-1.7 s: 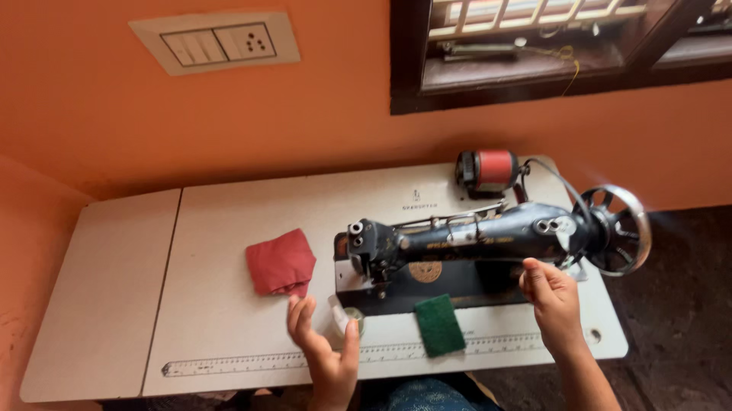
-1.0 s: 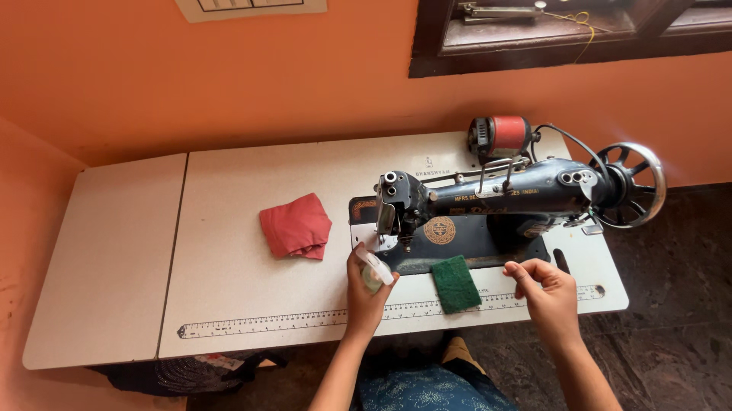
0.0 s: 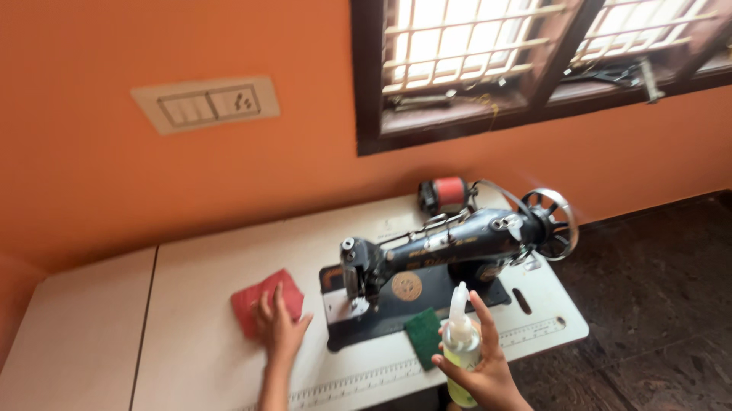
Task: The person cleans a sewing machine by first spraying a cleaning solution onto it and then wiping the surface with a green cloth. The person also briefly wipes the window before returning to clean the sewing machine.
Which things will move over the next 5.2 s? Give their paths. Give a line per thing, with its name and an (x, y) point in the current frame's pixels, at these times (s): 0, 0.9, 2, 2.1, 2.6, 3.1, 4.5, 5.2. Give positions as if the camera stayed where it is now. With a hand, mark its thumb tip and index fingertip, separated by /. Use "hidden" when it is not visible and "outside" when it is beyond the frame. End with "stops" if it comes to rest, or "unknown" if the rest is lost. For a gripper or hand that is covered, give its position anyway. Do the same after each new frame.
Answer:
spray bottle with yellow-green liquid: (461, 352) (567, 278) (566, 229) (567, 231) (574, 228) (597, 212) (511, 329) (472, 356)
red cloth: (267, 301) (305, 163) outside outside outside outside hidden hidden
left hand: (313, 314)/(280, 281) (304, 177)/(287, 155) (466, 2)/outside outside outside outside (315, 346)/(293, 330) (316, 348)/(298, 334)
right hand: (438, 360)/(473, 297) (542, 278)/(586, 220) (565, 226)/(558, 194) (563, 227)/(556, 196) (573, 222)/(562, 193) (623, 205)/(609, 173) (505, 312)/(499, 268) (456, 349)/(455, 297)

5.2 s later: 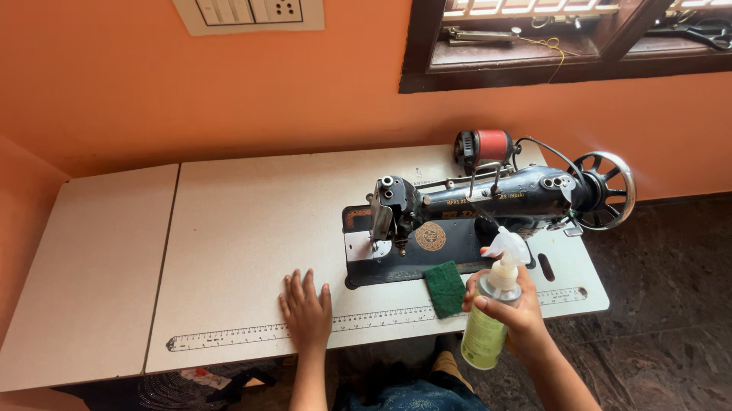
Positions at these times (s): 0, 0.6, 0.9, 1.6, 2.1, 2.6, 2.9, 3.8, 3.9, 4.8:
spray bottle with yellow-green liquid: (492, 311) (465, 311) (451, 315) (435, 311) (431, 318) (450, 323) (470, 309) (535, 292) (529, 283) (514, 273)
right hand: (479, 301)/(482, 252) (441, 316)/(442, 262) (421, 323)/(427, 268) (407, 326)/(411, 263) (406, 340)/(403, 275) (426, 342)/(429, 286) (442, 316)/(455, 273) (511, 275)/(536, 250) (505, 268)/(529, 237) (492, 263)/(520, 217)

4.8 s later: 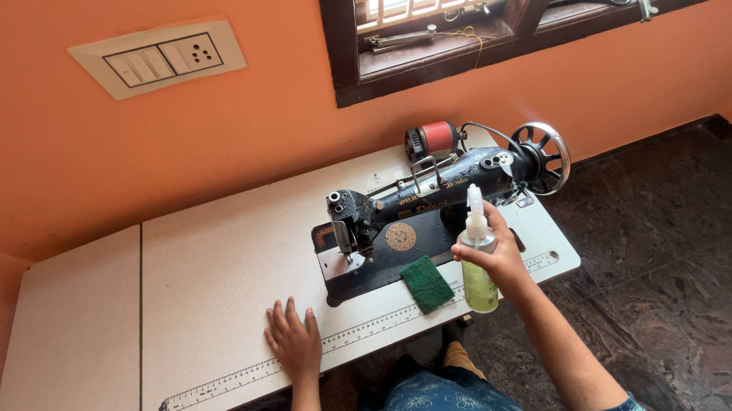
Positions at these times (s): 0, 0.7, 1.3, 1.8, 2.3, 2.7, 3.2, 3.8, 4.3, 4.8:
spray bottle with yellow-green liquid: (478, 256) (508, 257) (464, 299) (496, 277) (486, 274) (370, 316) (286, 321) (297, 296) stops
green scouring pad: (427, 284) (427, 284) (427, 284) (427, 284) (427, 284) (427, 284) (428, 284) (474, 241) (463, 169) (447, 163)
left hand: (310, 312)/(290, 300) (309, 312)/(289, 301) (309, 313)/(289, 301) (309, 313)/(290, 299) (310, 314)/(311, 308) (393, 331)/(383, 311) (308, 317)/(292, 309) (317, 306)/(297, 291) stops
right hand: (454, 251)/(472, 201) (485, 240)/(506, 213) (446, 307)/(428, 256) (502, 253)/(483, 226) (477, 263)/(481, 227) (375, 325)/(376, 266) (439, 330)/(421, 293) (494, 243)/(489, 247) (463, 201)/(473, 201) (448, 171)/(452, 167)

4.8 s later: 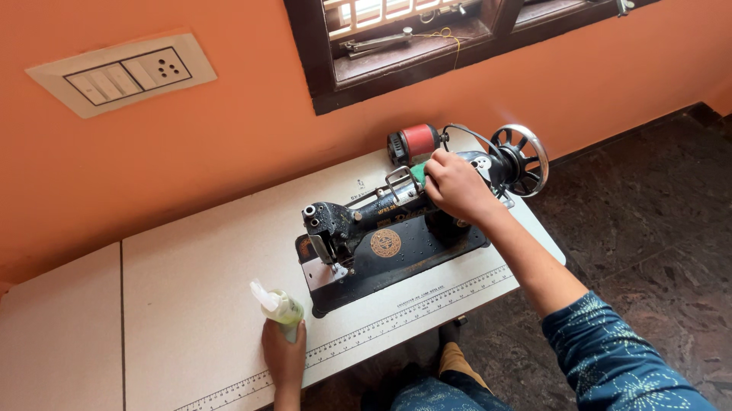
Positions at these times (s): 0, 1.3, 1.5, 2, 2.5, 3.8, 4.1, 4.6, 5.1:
green scouring pad: (424, 172) (440, 183) (435, 174) (442, 187) (446, 204) (480, 240) (485, 245) (446, 209) (501, 192)
left hand: (303, 321)/(280, 308) (304, 321)/(280, 309) (302, 322)/(280, 308) (302, 323)/(279, 310) (300, 324)/(277, 309) (355, 334)/(354, 325) (461, 286)/(449, 252) (437, 233)/(422, 207) (487, 219)/(485, 186)
right hand: (427, 178)/(431, 174) (439, 194)/(435, 171) (433, 177)/(430, 162) (441, 198)/(437, 173) (445, 220)/(443, 193) (485, 246)/(474, 236) (495, 239)/(476, 239) (529, 178)/(522, 176) (518, 144)/(510, 127)

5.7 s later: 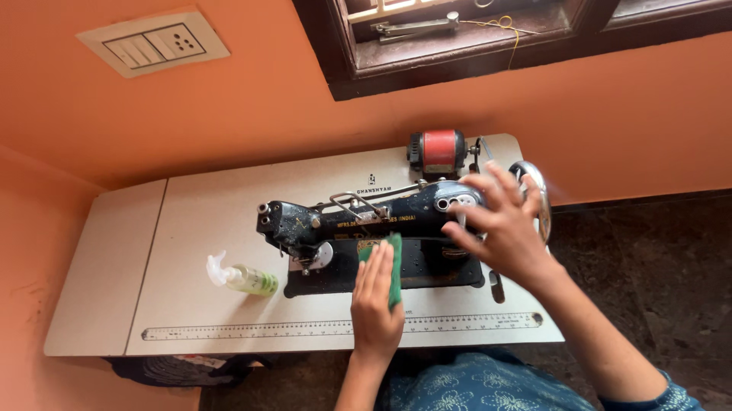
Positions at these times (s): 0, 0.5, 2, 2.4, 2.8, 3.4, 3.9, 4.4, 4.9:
green scouring pad: (387, 269) (396, 238) (378, 236) (425, 207) (428, 228) (396, 215) (412, 235) (411, 195) (413, 218)
left hand: (388, 283)/(387, 246) (407, 251)/(415, 219) (398, 228)/(367, 196) (433, 206)/(420, 191) (426, 249)/(442, 225) (394, 242)/(410, 196) (409, 249)/(420, 223) (409, 209)/(412, 184) (404, 233)/(410, 202)
right hand: (449, 233)/(453, 214) (479, 206)/(494, 187) (488, 200)/(492, 192) (491, 199)/(495, 190) (491, 199)/(494, 192) (493, 200)/(495, 196) (497, 199)/(496, 194) (497, 200)/(494, 197) (496, 202)/(493, 200)

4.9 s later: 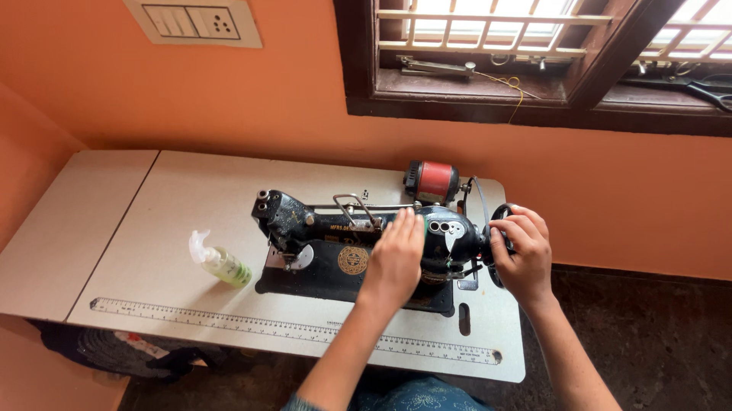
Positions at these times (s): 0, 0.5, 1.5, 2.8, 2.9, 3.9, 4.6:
green scouring pad: (416, 231) (411, 243) (413, 237) (429, 220) (422, 223) (447, 210) (437, 212)
left hand: (405, 243)/(416, 216) (406, 264)/(416, 235) (406, 249)/(418, 218) (416, 237)/(405, 191) (413, 237)/(403, 191) (438, 265)/(420, 198) (451, 266)/(426, 208)
right hand: (495, 229)/(493, 227) (493, 231)/(492, 228) (488, 235)/(490, 227) (450, 228)/(431, 212) (441, 231)/(418, 214) (468, 223)/(446, 210) (460, 222)/(440, 209)

